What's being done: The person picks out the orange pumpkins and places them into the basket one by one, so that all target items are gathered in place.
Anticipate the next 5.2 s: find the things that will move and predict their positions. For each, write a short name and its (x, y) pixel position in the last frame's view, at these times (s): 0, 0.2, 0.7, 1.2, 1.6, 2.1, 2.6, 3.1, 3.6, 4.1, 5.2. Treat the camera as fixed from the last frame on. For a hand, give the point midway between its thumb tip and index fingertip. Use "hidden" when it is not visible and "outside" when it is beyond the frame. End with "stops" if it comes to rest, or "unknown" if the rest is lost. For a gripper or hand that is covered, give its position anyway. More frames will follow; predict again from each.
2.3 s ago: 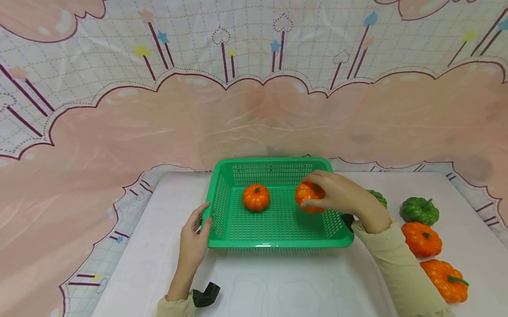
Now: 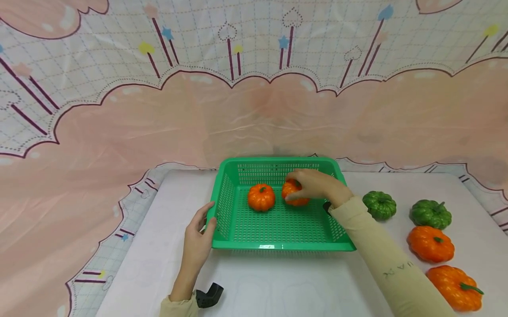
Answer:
right hand: (281, 191) (279, 190) (275, 189) (274, 191) (273, 192) (273, 192) (273, 192) (276, 189) (279, 187) (285, 185) (306, 192)

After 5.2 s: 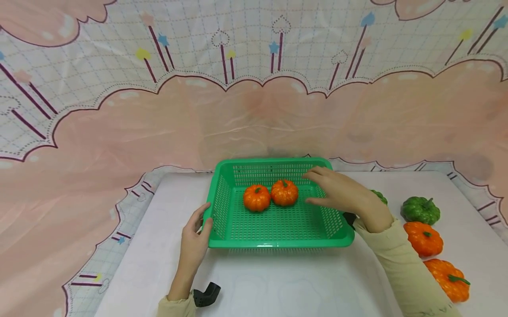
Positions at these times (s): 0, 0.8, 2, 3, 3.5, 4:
right hand: (299, 190) (314, 192) (338, 194) (361, 196) (369, 198) (380, 200)

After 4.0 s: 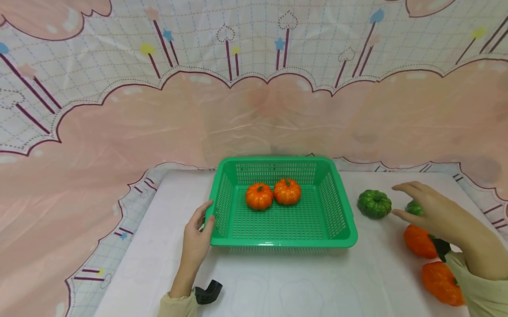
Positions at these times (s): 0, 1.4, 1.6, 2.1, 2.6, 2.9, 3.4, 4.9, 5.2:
right hand: (385, 201) (409, 216) (417, 218) (429, 222) (430, 228) (430, 229) (422, 234) (415, 239) (414, 239)

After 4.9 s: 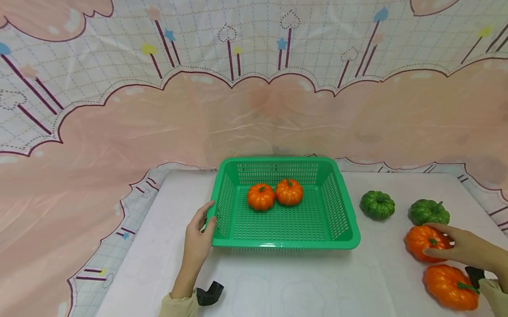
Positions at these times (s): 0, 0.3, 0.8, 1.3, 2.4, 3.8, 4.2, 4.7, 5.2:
medium orange pumpkin: (428, 244) (428, 245) (428, 240) (427, 232) (415, 222) (397, 208) (388, 203) (378, 201) (365, 198)
right hand: (419, 241) (418, 240) (419, 235) (418, 229) (402, 221) (386, 206) (377, 202) (368, 200) (353, 198)

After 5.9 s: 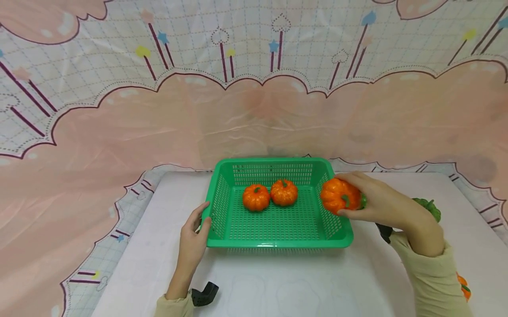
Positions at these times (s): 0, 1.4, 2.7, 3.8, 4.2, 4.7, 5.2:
medium orange pumpkin: (341, 196) (313, 200) (295, 205) (286, 209) (284, 212) (282, 214) (281, 217)
right hand: (329, 195) (302, 199) (286, 204) (277, 208) (275, 209) (274, 212) (273, 217)

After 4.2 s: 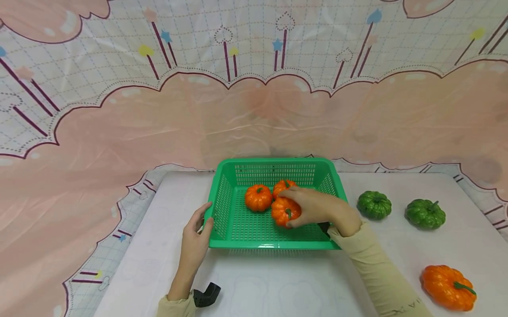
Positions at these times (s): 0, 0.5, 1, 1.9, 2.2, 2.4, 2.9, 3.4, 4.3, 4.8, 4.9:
medium orange pumpkin: (287, 212) (285, 215) stops
right hand: (278, 210) (276, 213) (276, 217) (275, 219) (272, 219) (271, 218) (272, 218) (273, 216) (276, 211) (283, 211) (285, 211)

